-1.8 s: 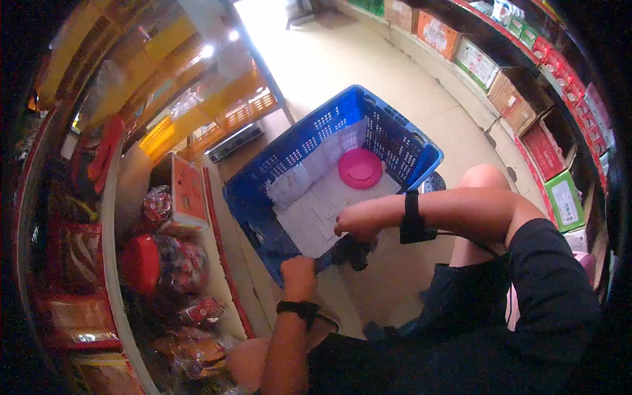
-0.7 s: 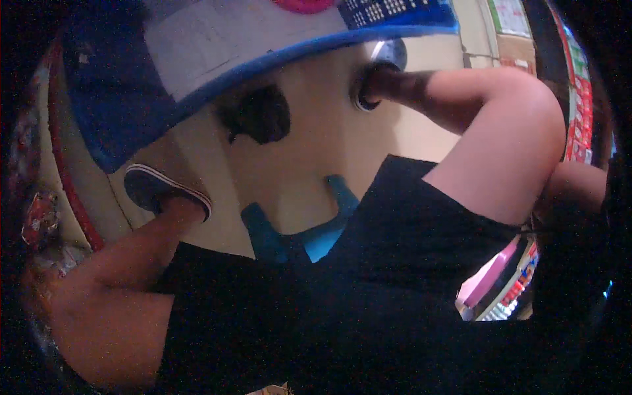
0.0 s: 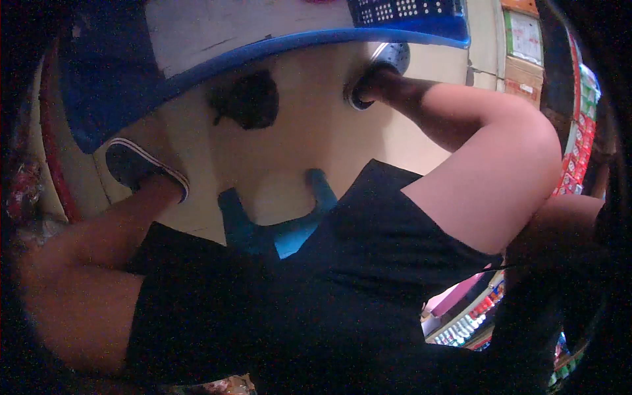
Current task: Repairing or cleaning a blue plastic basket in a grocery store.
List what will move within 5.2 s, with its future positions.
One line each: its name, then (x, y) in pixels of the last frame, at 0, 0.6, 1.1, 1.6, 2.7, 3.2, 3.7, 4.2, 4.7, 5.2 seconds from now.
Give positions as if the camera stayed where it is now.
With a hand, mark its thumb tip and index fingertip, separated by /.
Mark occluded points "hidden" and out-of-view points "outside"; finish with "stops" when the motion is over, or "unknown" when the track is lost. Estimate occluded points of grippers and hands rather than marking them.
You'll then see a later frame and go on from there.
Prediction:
blue plastic basket: (237, 44) (237, 44) (237, 44) (237, 44) outside outside outside outside outside (178, 1)
dark gray and green cloth: (247, 100) (247, 100) (247, 100) (247, 100) hidden (290, 145) hidden hidden (402, 5) (369, 1)
left hand: (149, 58)/(157, 25) (137, 81)/(145, 50) (121, 95)/(130, 64) (127, 100)/(139, 67) (129, 107)/(140, 77) (208, 81)/(212, 67) (144, 105)/(155, 87) (210, 139)/(234, 90) (253, 154)/(264, 149) (250, 154)/(268, 142)

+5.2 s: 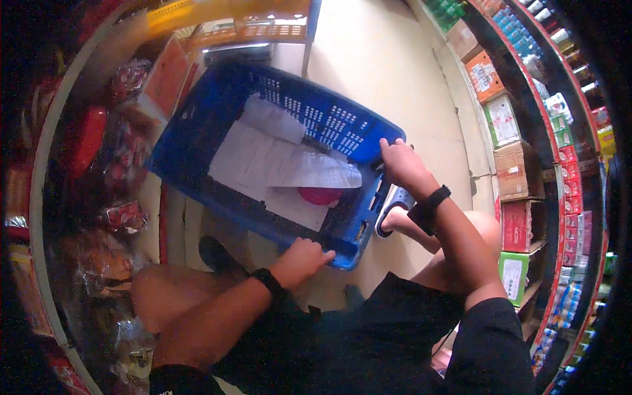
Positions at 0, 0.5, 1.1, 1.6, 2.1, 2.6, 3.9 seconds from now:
blue plastic basket: (278, 163) (283, 159) (282, 156) (287, 157) (292, 150) (291, 151) (324, 96)
dark gray and green cloth: (380, 164) (379, 169) (382, 162) (409, 159) (417, 174) (397, 181) (380, 114)
left hand: (319, 261)/(329, 256) (314, 257)/(326, 252) (312, 256)/(321, 250) (307, 255)/(314, 248) (343, 269)/(348, 224) (343, 272)/(351, 218) (242, 188)/(272, 113)
right hand: (392, 161)/(389, 147) (386, 160)/(387, 161) (393, 153)/(393, 150) (418, 142)/(414, 139) (409, 157)/(412, 154) (393, 160)/(404, 134) (388, 75)/(386, 70)

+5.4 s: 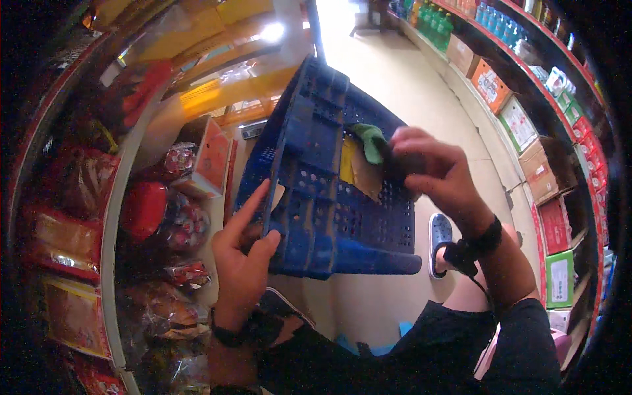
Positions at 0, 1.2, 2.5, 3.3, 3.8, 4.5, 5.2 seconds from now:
blue plastic basket: (321, 173) (307, 188) (322, 185) (323, 184) (325, 187) (337, 181) (334, 176)
dark gray and green cloth: (387, 156) (372, 174) (384, 193) (387, 215) (381, 213) (393, 225) (392, 204)
left hand: (273, 236)/(261, 182) (298, 227)/(283, 193) (317, 238)/(291, 197) (323, 245)/(300, 202) (342, 246)/(322, 201) (339, 240)/(315, 191) (338, 240)/(316, 193)
right hand: (406, 185)/(398, 143) (368, 218)/(348, 205) (382, 244)/(369, 234) (382, 265)/(377, 255) (383, 236)/(379, 224) (383, 276)/(375, 266) (400, 217)/(387, 212)

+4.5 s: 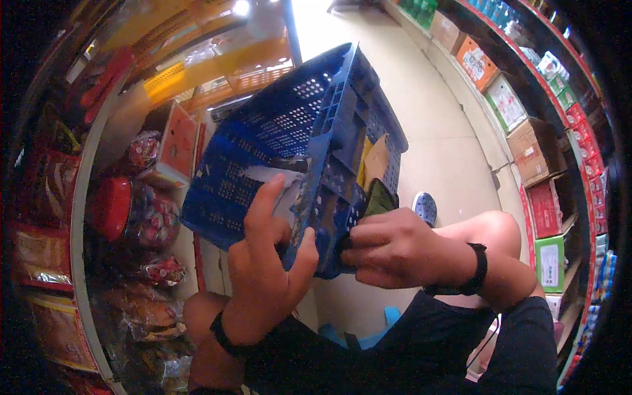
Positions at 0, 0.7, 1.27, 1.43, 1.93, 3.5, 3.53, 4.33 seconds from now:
blue plastic basket: (298, 163) (295, 157) (291, 161) (291, 161) (291, 159) (252, 191) (255, 190) (246, 188)
dark gray and green cloth: (371, 212) (370, 188) (347, 201) (352, 196) (352, 200) (329, 219) (330, 216) (284, 226)
left hand: (305, 235)/(271, 177) (305, 235)/(274, 179) (326, 244)/(306, 196) (334, 244)/(323, 201) (334, 231)/(335, 203) (311, 330)/(295, 297) (312, 329)/(296, 298) (288, 333)/(262, 304)
right hand: (361, 274)/(352, 263) (380, 204)/(364, 198) (357, 211)/(348, 197) (357, 216)/(349, 205) (360, 217)/(348, 207) (353, 238)/(321, 228) (351, 240)/(319, 231) (319, 251)/(277, 247)

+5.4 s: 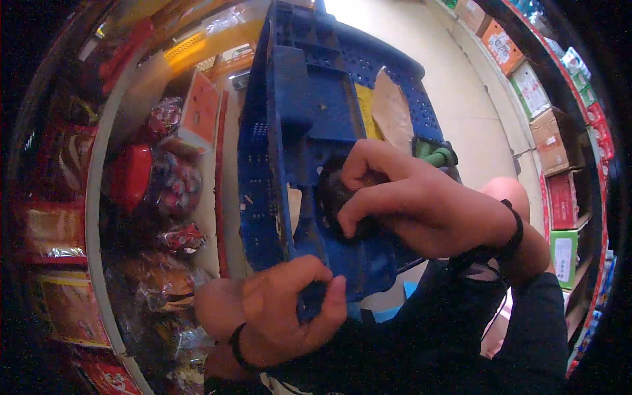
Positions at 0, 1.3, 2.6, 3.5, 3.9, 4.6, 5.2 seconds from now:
blue plastic basket: (331, 148) (332, 142) (331, 139) (337, 138) (338, 138) (322, 140) (330, 136)
dark gray and green cloth: (351, 193) (360, 159) (339, 140) (339, 139) (338, 141) (338, 157) (330, 163)
left hand: (339, 280)/(321, 270) (320, 301)/(315, 275) (345, 281)/(339, 256) (345, 285)/(342, 262) (341, 285)/(338, 261) (329, 283)/(322, 259) (339, 283)/(333, 261)
right hand: (387, 217)/(358, 232) (391, 188)/(358, 176) (377, 161)/(333, 151) (383, 163)/(332, 158) (376, 159)/(340, 168) (369, 184)/(333, 177) (391, 201)/(343, 203)

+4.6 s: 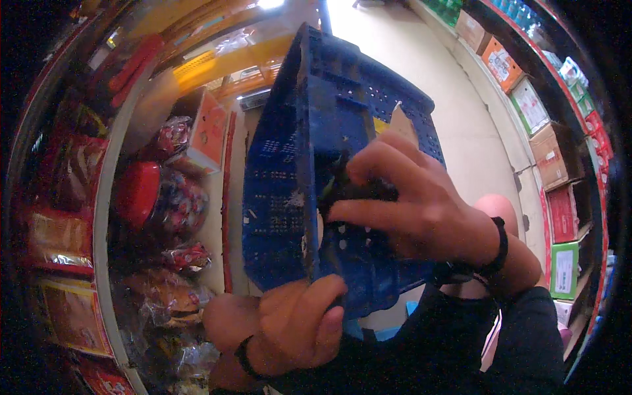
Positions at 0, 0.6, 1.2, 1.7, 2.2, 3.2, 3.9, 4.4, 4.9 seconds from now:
blue plastic basket: (336, 173) (343, 169) (335, 171) (334, 173) (345, 183) (342, 178) (344, 180) (353, 177) (348, 170)
dark gray and green cloth: (351, 190) (343, 194) (357, 224) (351, 221) (363, 246) (367, 211) (385, 234) (381, 256) (399, 245)
left hand: (340, 306)/(334, 283) (349, 305)/(343, 285) (355, 308)/(315, 260) (347, 310)/(298, 245) (348, 310)/(311, 263) (346, 290)/(315, 243) (349, 288)/(318, 240) (360, 289)/(331, 235) (358, 288)/(331, 240)
right hand: (378, 214)/(346, 208) (398, 229)/(355, 232) (384, 255)/(354, 251) (382, 244)/(351, 254) (402, 271)/(372, 273) (393, 242)/(364, 247) (398, 278)/(372, 269) (411, 295)/(387, 291) (390, 310)/(379, 303)

